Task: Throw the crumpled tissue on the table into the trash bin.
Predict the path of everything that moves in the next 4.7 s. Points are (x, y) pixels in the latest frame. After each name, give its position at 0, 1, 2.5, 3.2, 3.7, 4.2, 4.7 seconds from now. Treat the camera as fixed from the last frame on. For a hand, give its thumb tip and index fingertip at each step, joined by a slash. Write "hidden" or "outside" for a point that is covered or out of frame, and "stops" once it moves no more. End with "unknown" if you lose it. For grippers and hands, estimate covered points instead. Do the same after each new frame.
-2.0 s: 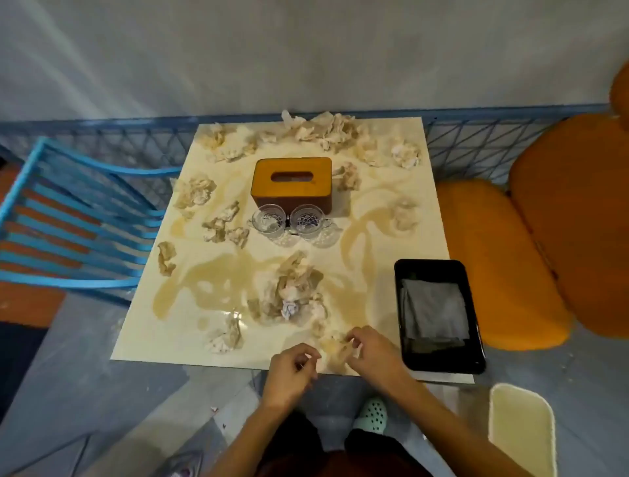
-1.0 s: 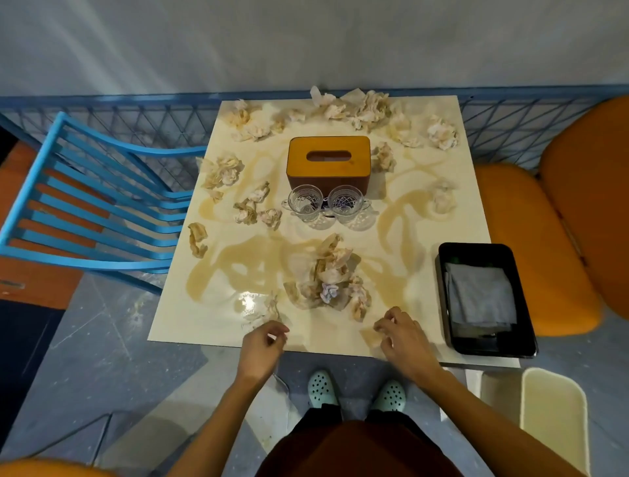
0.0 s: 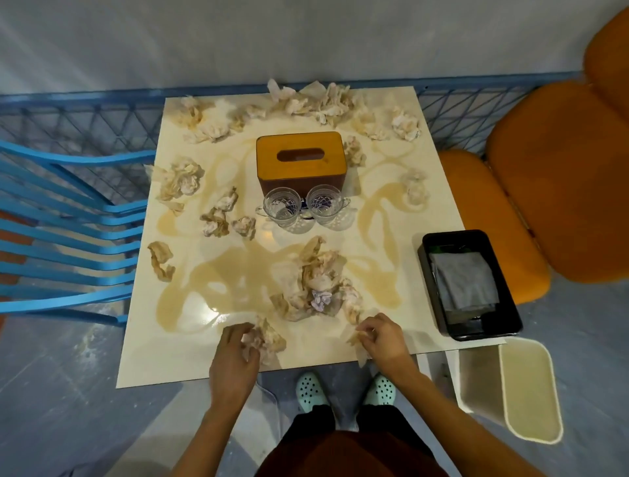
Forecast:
crumpled white tissue: (263, 339) (325, 339) (542, 381) hidden hidden hidden hidden
small stained tissue scrap: (360, 341) (377, 343) (546, 417) hidden hidden hidden hidden
left hand: (253, 344)/(255, 328) (338, 346)/(325, 328) (548, 385)/(541, 372) (531, 393)/(542, 395) (525, 393)/(541, 399) (438, 353)/(453, 352) (323, 309)/(326, 302)
right hand: (364, 336)/(359, 334) (383, 336)/(382, 334) (562, 424)/(561, 425) (562, 422)/(556, 419) (569, 400)/(563, 401) (478, 356)/(476, 359) (370, 303)/(369, 308)

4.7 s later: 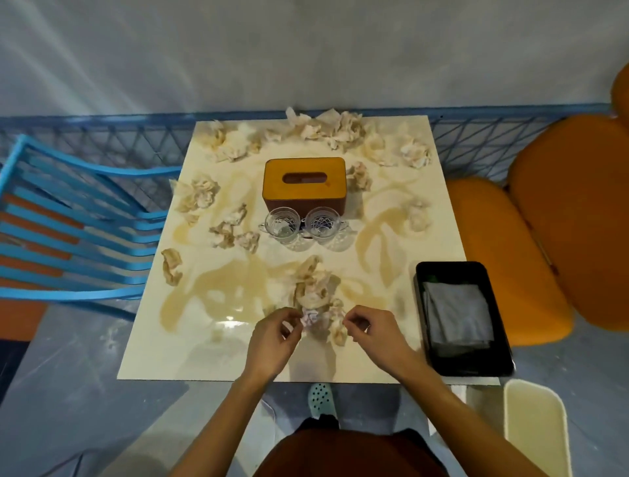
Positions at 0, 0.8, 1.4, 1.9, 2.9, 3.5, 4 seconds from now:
purplish white tissue ball: (311, 317) (305, 319) (297, 312) (303, 303) (380, 327) (544, 459) (540, 428)
stained crumpled tissue: (337, 323) (335, 323) (337, 319) (348, 315) (415, 348) outside (538, 465)
left hand: (301, 325)/(304, 318) (313, 319)/(312, 313) (299, 312)/(301, 310) (298, 284)/(302, 285) (381, 301)/(383, 307) (554, 449)/(559, 448) (553, 434)/(553, 428)
right hand: (346, 324)/(344, 328) (336, 316)/(337, 309) (345, 309)/(346, 309) (352, 301)/(349, 290) (418, 349)/(424, 342) outside outside/(552, 461)

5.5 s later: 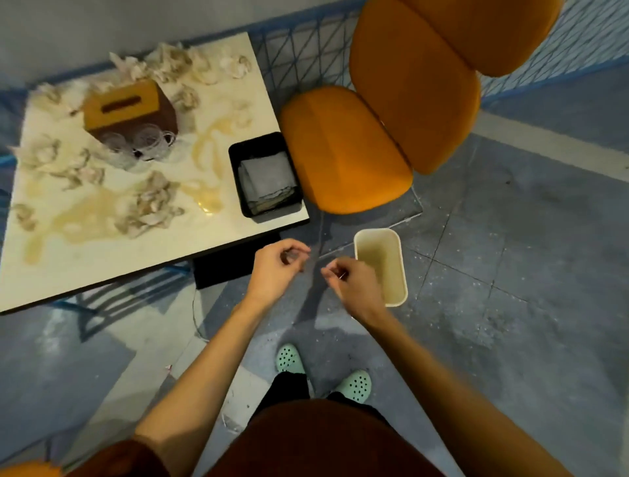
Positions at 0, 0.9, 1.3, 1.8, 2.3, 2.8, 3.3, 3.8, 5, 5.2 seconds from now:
brown soaked tissue: (24, 216) (24, 216) (24, 216) (24, 216) (22, 215) (36, 226) (32, 200) (73, 171) (341, 240) (358, 240)
small crumpled tissue ball: (92, 175) (92, 175) (92, 175) (92, 175) (87, 176) (94, 180) (65, 188) (124, 189) (365, 275) (367, 278)
left hand: (304, 259)/(308, 255) (90, 224)/(88, 219) (75, 211)/(76, 206) (27, 196)/(29, 187) (11, 215)/(10, 197) (17, 221)/(20, 218) (15, 198)/(11, 194) (57, 166)/(53, 164) (334, 238)/(339, 236) (354, 236)/(357, 234)
right hand: (323, 272)/(325, 278) (122, 197)/(121, 202) (108, 187)/(107, 191) (66, 180)/(62, 173) (75, 183)/(62, 175) (83, 189)/(78, 183) (44, 175)/(41, 176) (99, 186)/(97, 179) (358, 272)/(356, 267) (367, 274)/(368, 268)

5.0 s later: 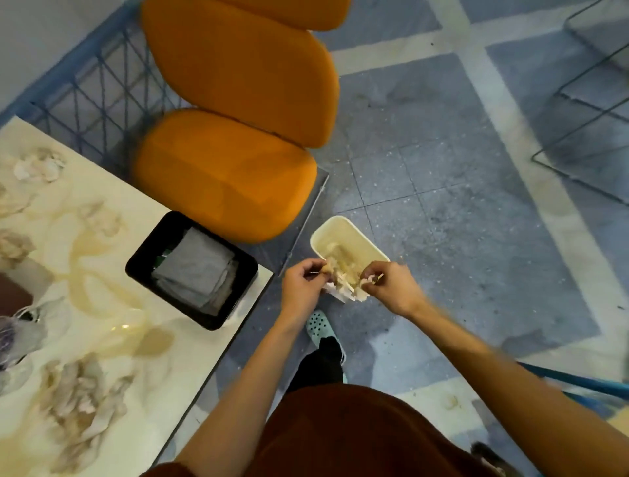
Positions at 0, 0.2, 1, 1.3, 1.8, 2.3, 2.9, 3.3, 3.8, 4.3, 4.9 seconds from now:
brown soaked tissue: (327, 269) (337, 252) (338, 234) hidden hidden hidden hidden hidden hidden hidden hidden
small crumpled tissue ball: (371, 282) (368, 278) (350, 259) hidden hidden hidden hidden hidden hidden hidden hidden
large crumpled tissue wad: (77, 398) (77, 398) (77, 398) (77, 398) (77, 398) (77, 398) (77, 398) (77, 398) (77, 398) (39, 431) outside
twisted white tissue: hidden hidden hidden hidden hidden hidden hidden hidden (82, 413) (103, 399) (57, 371)
left hand: (326, 275)/(329, 270) (336, 257)/(338, 254) (337, 242)/(338, 236) (338, 246)/(333, 235) (334, 245)/(338, 236) (319, 258)/(325, 250) (179, 324)/(189, 311) (61, 414)/(66, 402) (76, 456)/(73, 438) (18, 466)/(10, 467) outside
right hand: (368, 288)/(364, 284) (370, 279)/(367, 274) (354, 260)/(355, 257) (352, 268)/(354, 259) (349, 257)/(345, 252) (340, 240)/(338, 240) (201, 295)/(204, 297) (107, 359)/(104, 364) (91, 397)/(90, 397) (112, 393)/(107, 394) (73, 362)/(48, 370)

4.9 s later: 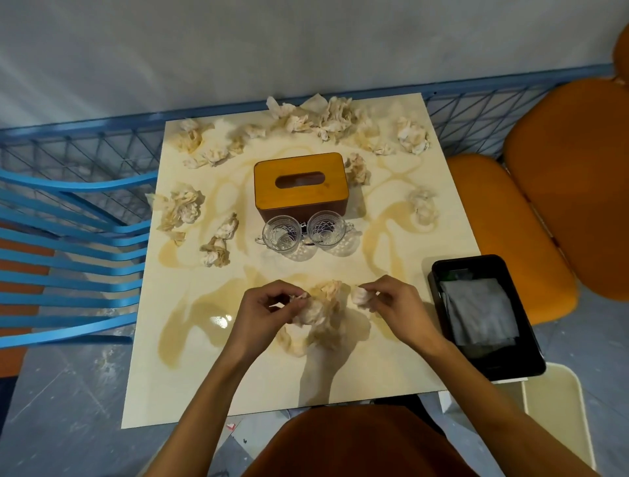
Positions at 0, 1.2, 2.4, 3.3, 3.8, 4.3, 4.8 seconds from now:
large crumpled tissue wad: (310, 310) (538, 330) (554, 395) hidden hidden hidden hidden
twisted white tissue: (362, 296) (562, 375) (561, 435) hidden hidden hidden hidden
left hand: (302, 302)/(306, 300) (592, 325)/(591, 317) (566, 396)/(571, 397) (531, 369)/(538, 358) (511, 364)/(519, 359) (531, 391)/(540, 375) (590, 433)/(616, 432)
right hand: (374, 301)/(360, 291) (573, 383)/(575, 375) (570, 448)/(564, 436) (588, 460)/(597, 444) (588, 451)/(580, 433) (579, 445)/(583, 428) (607, 447)/(603, 442)

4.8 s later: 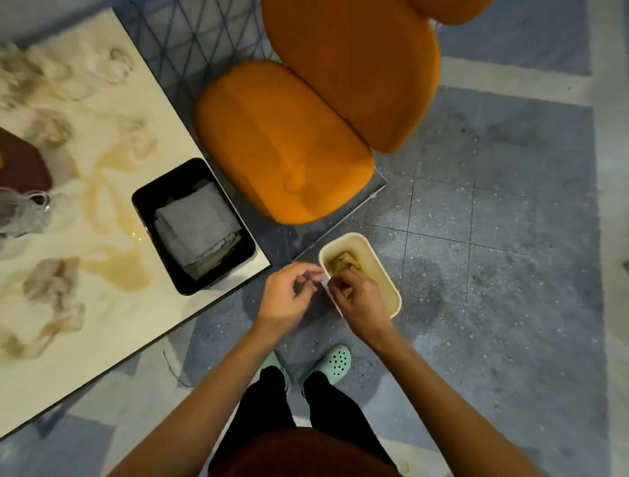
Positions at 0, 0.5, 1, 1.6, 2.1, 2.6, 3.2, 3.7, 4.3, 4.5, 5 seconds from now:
crumpled beige tissue: (44, 280) (44, 280) (44, 280) (16, 285) (25, 295) (59, 306) (38, 255) (227, 240) (345, 256) (353, 264) hidden
crumpled pinkish tissue: hidden hidden hidden (33, 285) (40, 286) (61, 296) (69, 260) (271, 251) (361, 282) (362, 288) (358, 290)
left hand: (306, 286)/(322, 274) (167, 319)/(178, 300) (7, 303)/outside outside (9, 294)/(13, 278) (39, 305)/(42, 290) (34, 259)/(28, 246) (223, 238)/(226, 219) (347, 250)/(346, 244) (352, 258)/(353, 253) (344, 267)/(347, 260)
right hand: (332, 289)/(330, 286) (202, 304)/(201, 307) (67, 304)/(64, 308) (27, 291)/(26, 264) (43, 291)/(44, 281) (66, 297)/(67, 289) (71, 266)/(86, 266) (276, 253)/(281, 260) (369, 291)/(369, 285) (368, 295)/(366, 293) (361, 297)/(364, 291)

